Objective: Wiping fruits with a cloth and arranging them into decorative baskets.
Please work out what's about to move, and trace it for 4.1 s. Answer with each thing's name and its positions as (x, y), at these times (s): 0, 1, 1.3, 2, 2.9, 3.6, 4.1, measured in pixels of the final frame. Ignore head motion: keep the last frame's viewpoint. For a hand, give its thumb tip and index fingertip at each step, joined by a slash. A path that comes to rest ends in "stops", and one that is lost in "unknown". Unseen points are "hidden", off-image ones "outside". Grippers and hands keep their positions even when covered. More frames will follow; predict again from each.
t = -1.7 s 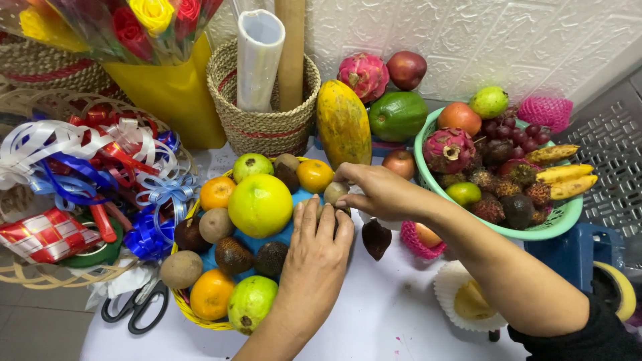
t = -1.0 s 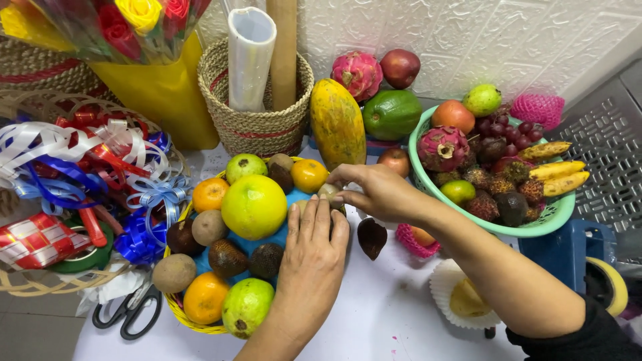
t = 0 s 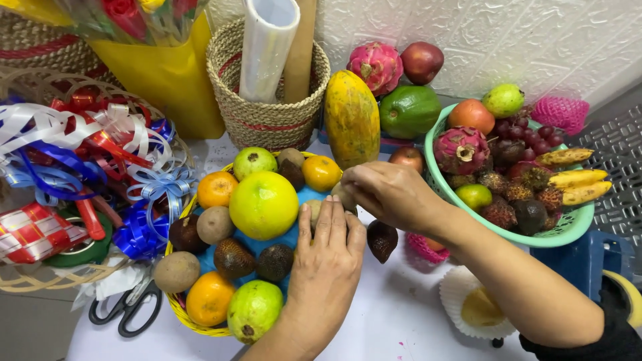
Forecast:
white wiping tissue: hidden (378, 196) (378, 196) hidden (437, 200) outside outside
left hand: (348, 238)/(348, 215) (352, 243)/(356, 210) (356, 244)/(355, 211) (353, 245)/(357, 203) (376, 254)/(367, 202) (434, 338)/(433, 338) outside
right hand: (349, 188)/(348, 184) (353, 168)/(356, 171) (360, 158)/(365, 163) (390, 184)/(379, 182) (381, 187)/(380, 194) (448, 322)/(448, 327) outside

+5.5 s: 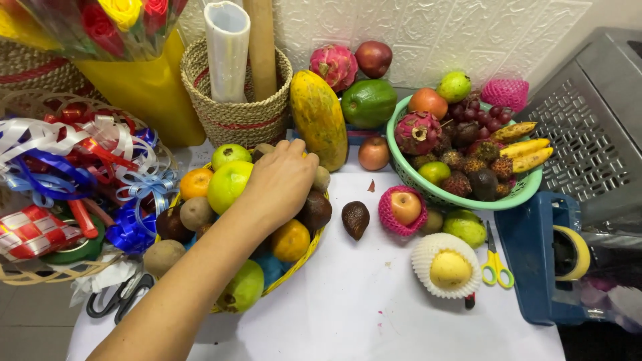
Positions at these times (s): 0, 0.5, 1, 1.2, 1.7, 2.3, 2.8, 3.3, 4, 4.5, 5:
brown sapodilla fruit: (319, 178) (319, 179) (358, 175) (378, 210) (383, 233) (383, 236) (376, 229) (375, 233) (368, 225) stops
white wiping tissue: hidden hidden (599, 296) (467, 245) (419, 243) (420, 236) (425, 260) (427, 238) (418, 224) (411, 224) (411, 223)
left hand: (303, 178)/(303, 173) (306, 187)/(320, 168) (354, 192)/(369, 160) (367, 230)/(387, 199) (395, 253)/(395, 202) (392, 255)/(398, 206) (392, 248)/(385, 209) (396, 254)/(382, 212) (388, 247)/(372, 205) (382, 237)/(373, 200) (377, 234)/(374, 201)

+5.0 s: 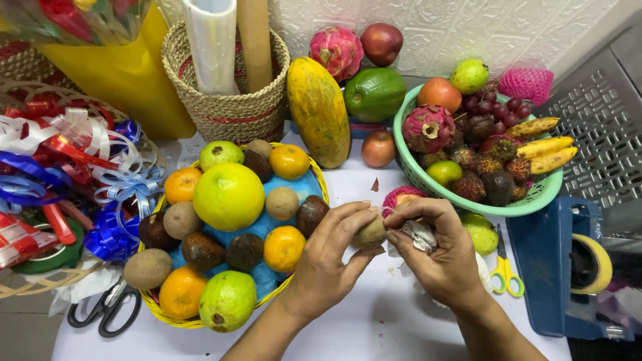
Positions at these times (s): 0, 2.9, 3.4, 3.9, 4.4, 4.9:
brown sapodilla fruit: (368, 231) (377, 239) (382, 240) (378, 244) (374, 249) (372, 247)
white wiping tissue: (417, 237) hidden (630, 337) (377, 225) (388, 231) (379, 239)
left hand: (378, 246)/(376, 212) (397, 260)/(381, 220) (399, 265)/(381, 220) (379, 259)/(372, 239) (384, 260)/(375, 226) (382, 265)/(383, 232)

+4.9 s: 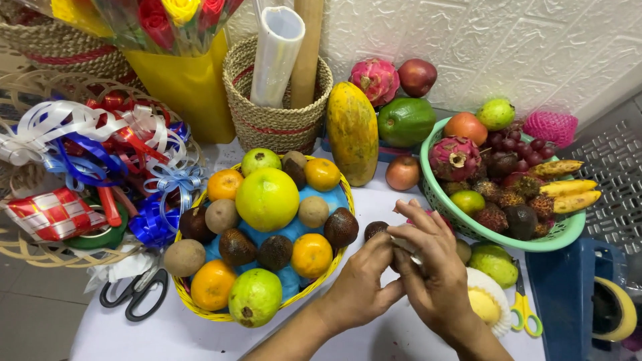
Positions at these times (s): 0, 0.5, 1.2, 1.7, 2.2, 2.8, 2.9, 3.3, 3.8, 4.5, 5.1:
brown sapodilla fruit: (402, 259) (419, 270) (406, 258) (409, 250) (406, 251) (418, 258) (414, 252) (410, 248) (373, 193) (348, 194) (346, 193)
white wiping tissue: (411, 251) (435, 258) (414, 246) (419, 238) (414, 241) (430, 229) (448, 228) (442, 258) (406, 217) (387, 218) (368, 197)
left hand: (409, 278)/(414, 247) (424, 292)/(422, 250) (416, 275)/(417, 243) (409, 268)/(403, 231) (408, 266)/(398, 233) (408, 264)/(419, 239) (403, 257)/(416, 234) (403, 259)/(401, 236) (421, 308)/(424, 302) (432, 320)/(429, 303) (374, 251)/(361, 224)
right hand: (402, 250)/(393, 232) (429, 245)/(411, 231) (422, 257)/(406, 229) (431, 235)/(411, 218) (426, 238)/(404, 222) (440, 212)/(415, 210) (457, 207)/(435, 206) (409, 272)/(407, 231) (375, 209)/(371, 180) (357, 208)/(341, 179) (353, 207)/(347, 179)

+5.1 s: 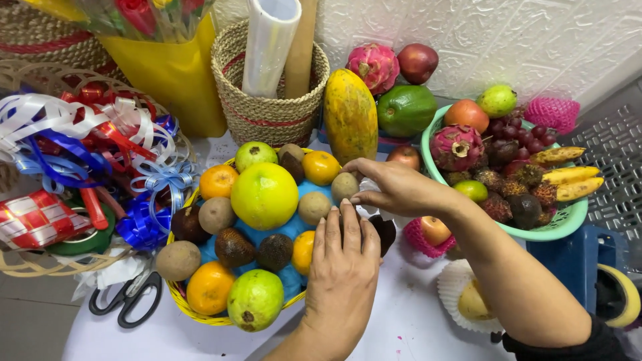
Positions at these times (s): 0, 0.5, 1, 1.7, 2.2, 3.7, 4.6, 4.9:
white wiping tissue: (368, 191) (367, 186) (365, 187) (370, 194) (372, 191) (373, 191) (468, 249) (479, 271)
left hand: (376, 247)/(363, 219) (377, 249)/(363, 223) (381, 259)/(363, 217) (386, 259)/(367, 216) (379, 254)/(363, 213) (336, 226)/(337, 195) outside/(445, 349) (424, 356)/(440, 354)
right hand: (352, 201)/(345, 172) (352, 198)/(346, 174) (355, 196)/(344, 176) (357, 199)/(346, 171) (356, 198)/(345, 172) (366, 203)/(348, 165) (452, 253)/(447, 212) (456, 276)/(455, 233)

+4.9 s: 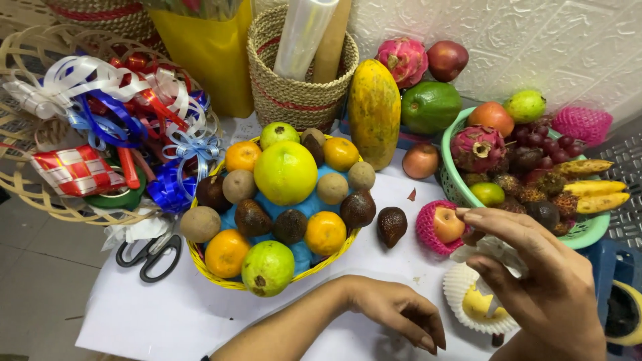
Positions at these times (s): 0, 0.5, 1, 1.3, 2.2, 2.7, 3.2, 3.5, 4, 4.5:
white wiping tissue: (494, 257) (598, 258) outside (640, 214) (557, 147) (519, 160) (488, 170) (489, 165) (473, 172) (599, 171)
dark pink dragon fruit: (478, 149) (478, 149) (478, 149) (478, 149) (521, 138) (575, 154) (550, 148) stops
small greenish-brown rambutan: hidden hidden hidden hidden (481, 178) (481, 178) hidden hidden hidden (558, 152)
left hand: (427, 343)/(443, 345) (425, 332)/(443, 330) (425, 325)/(444, 324) (427, 321)/(446, 318) (428, 320)/(445, 316) (429, 319)/(446, 314) stops
right hand: (470, 260)/(474, 219) (583, 252)/(594, 217) outside (608, 184)/(622, 159) (517, 152)/(537, 116) (575, 173)/(587, 129) (483, 175)/(482, 159) (491, 171)/(483, 165) (469, 176)/(469, 166) (553, 155)/(554, 143)

